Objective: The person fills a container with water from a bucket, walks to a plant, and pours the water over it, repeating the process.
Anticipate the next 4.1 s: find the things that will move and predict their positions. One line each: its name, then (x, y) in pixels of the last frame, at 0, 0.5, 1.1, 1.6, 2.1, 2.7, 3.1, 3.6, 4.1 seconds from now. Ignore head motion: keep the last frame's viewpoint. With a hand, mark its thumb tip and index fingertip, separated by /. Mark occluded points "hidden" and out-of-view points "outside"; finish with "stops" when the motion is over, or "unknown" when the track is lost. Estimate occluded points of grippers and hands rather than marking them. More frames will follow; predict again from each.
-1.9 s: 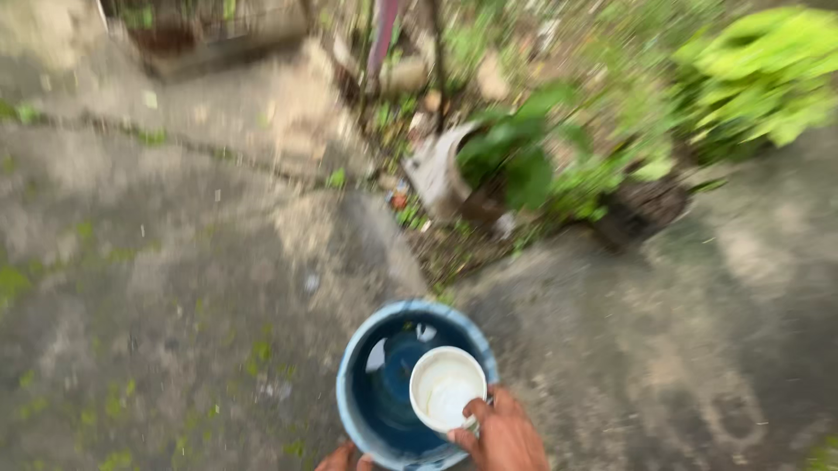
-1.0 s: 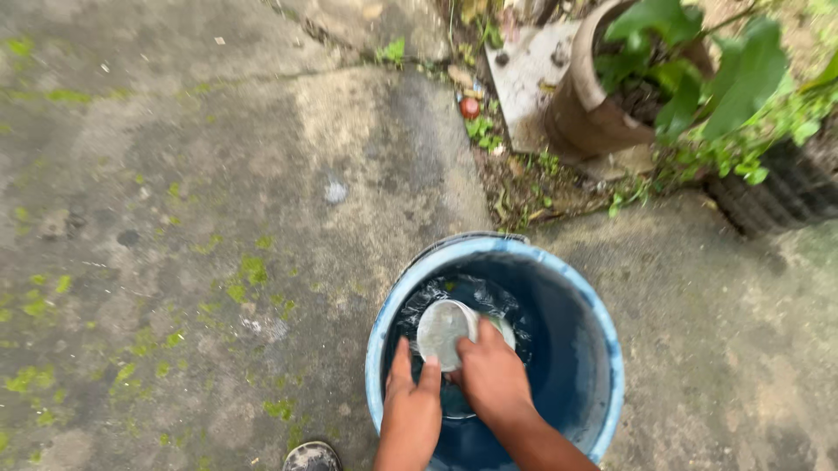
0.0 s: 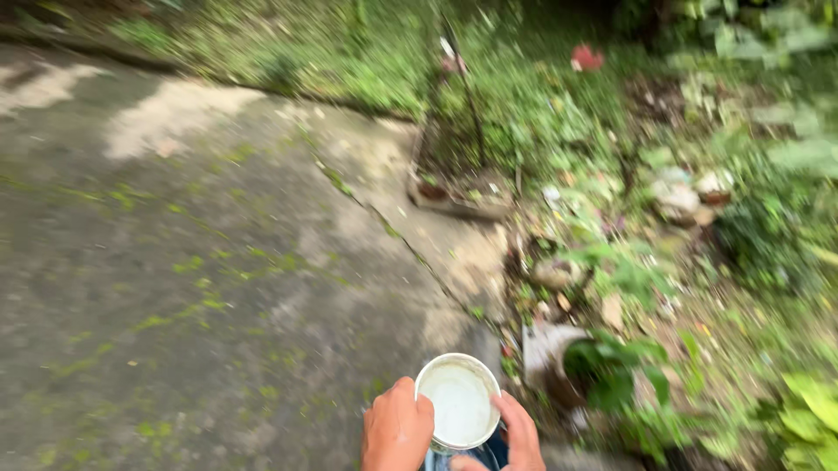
white plastic tub with green label: (458, 402) (362, 325) (178, 218) (42, 69) (13, 53) outside outside outside outside
left hand: (420, 393)/(411, 397) (276, 318)/(276, 327) (76, 191)/(93, 228) outside outside outside outside outside outside
right hand: (461, 459)/(500, 402) (422, 326)/(377, 338) (208, 193)/(156, 205) (64, 69)/(15, 86) (38, 54)/outside (1, 27)/outside outside outside outside

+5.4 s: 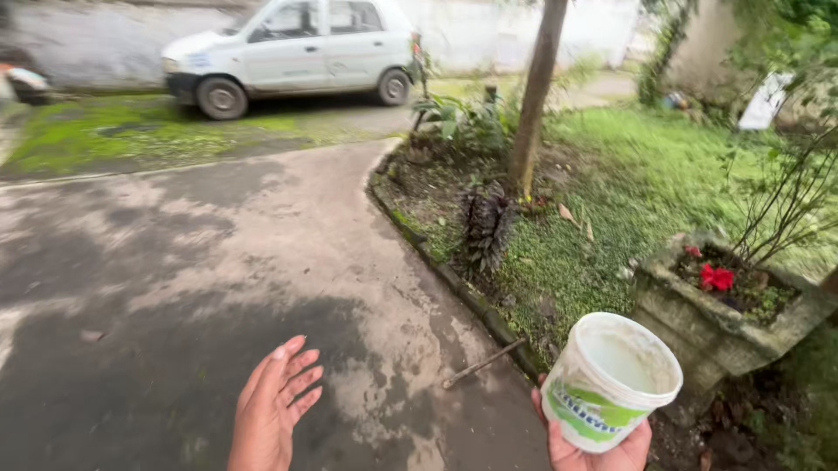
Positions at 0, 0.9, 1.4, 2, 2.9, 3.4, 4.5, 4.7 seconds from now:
white plastic tub with green label: (609, 382) (506, 233) (488, 205) (489, 208) (487, 210) (477, 209) (485, 205) (488, 206)
left hand: (272, 366)/(293, 355) (337, 223)/(344, 234) (387, 176)/(397, 185) (422, 185)/(428, 192) (458, 179)/(463, 185) (464, 198)/(463, 200) (470, 210)/(475, 212) (469, 212)/(475, 213)
right hand: (598, 418)/(610, 374) (518, 243)/(504, 223) (497, 209)/(489, 200) (494, 207)/(492, 206) (487, 215)/(492, 210) (476, 217)/(483, 212) (484, 207)/(491, 210) (486, 209)/(493, 212)

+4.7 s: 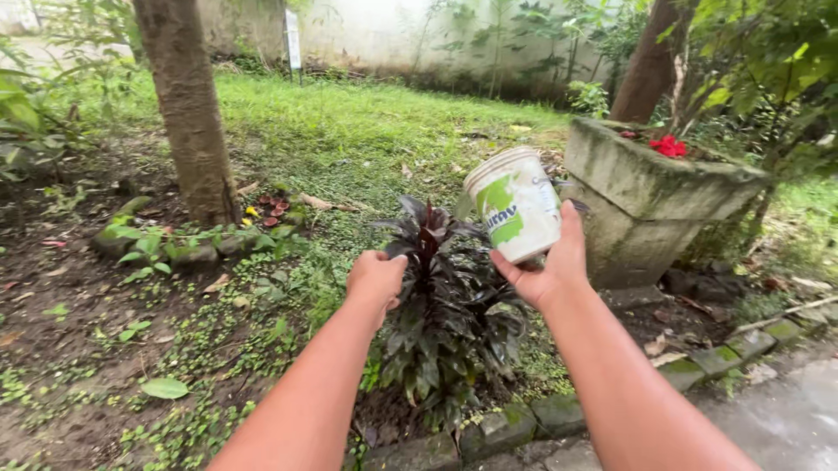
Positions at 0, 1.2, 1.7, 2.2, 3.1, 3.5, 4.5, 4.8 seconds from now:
left hand: (402, 258)/(385, 256) (404, 266)/(397, 285) (401, 265)/(394, 283) (390, 269)/(386, 286) (398, 264)/(385, 274) stops

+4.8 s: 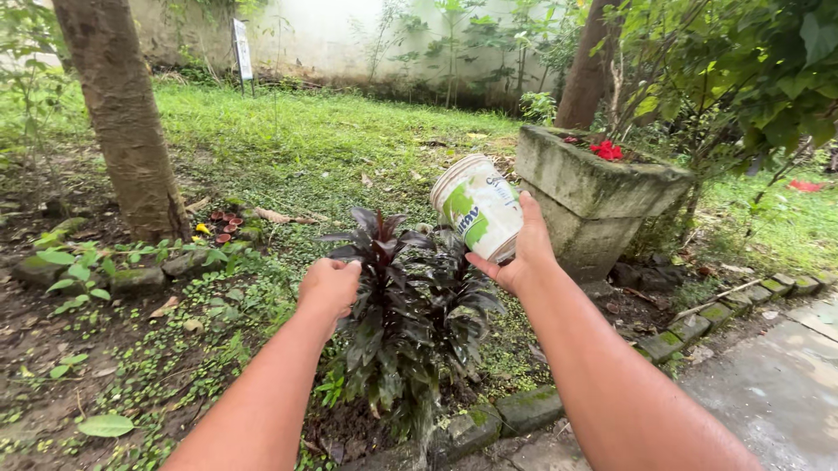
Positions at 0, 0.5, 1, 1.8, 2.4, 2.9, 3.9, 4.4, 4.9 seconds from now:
white plastic tub with green label: (479, 208) (470, 196) (457, 189) (452, 190) (460, 196) (461, 196) (454, 199) (457, 201) (464, 201)
left hand: (359, 263)/(357, 283) (362, 259)/(350, 269) (362, 250)/(332, 254) (358, 253)/(341, 256) (356, 262)/(349, 271) (349, 271)/(330, 271) stops
right hand: (526, 193)/(498, 206) (516, 183)/(486, 194) (502, 170)/(475, 187) (496, 173)/(466, 189) (502, 175)/(477, 193) (501, 176)/(475, 193) (494, 176)/(469, 193) (496, 178)/(472, 198) (504, 177)/(480, 194)

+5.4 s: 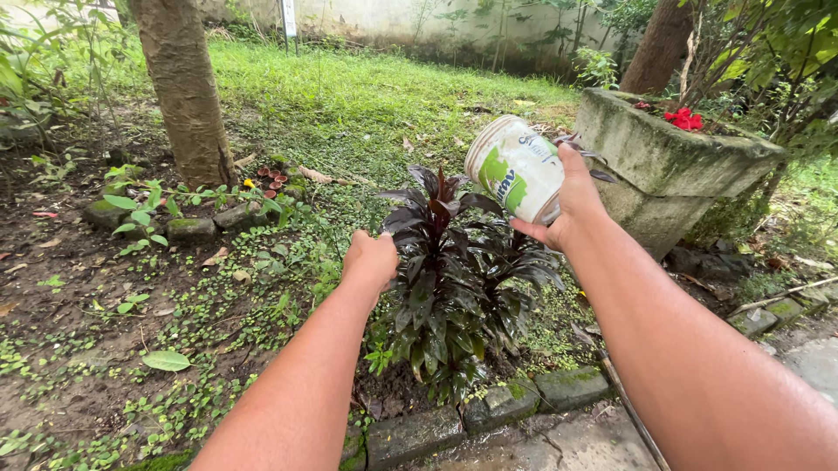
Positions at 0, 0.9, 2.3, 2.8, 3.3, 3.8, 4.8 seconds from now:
right hand: (563, 144)/(536, 161) (561, 142)/(536, 157) (554, 138)/(538, 154) (553, 138)/(546, 155) (553, 137)/(547, 153) (546, 133)/(549, 149) (548, 131)/(578, 167)

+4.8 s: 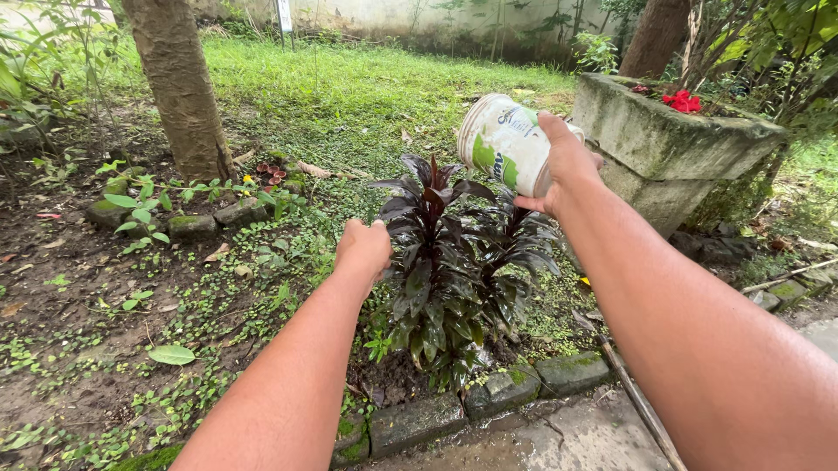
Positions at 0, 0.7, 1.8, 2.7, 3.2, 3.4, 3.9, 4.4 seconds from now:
right hand: (543, 112)/(576, 149) (542, 111)/(570, 143) (546, 111)/(577, 143) (541, 109)/(585, 145) (540, 110)/(587, 143) (540, 109)/(583, 141) (540, 109)/(585, 138) (535, 112)/(588, 133)

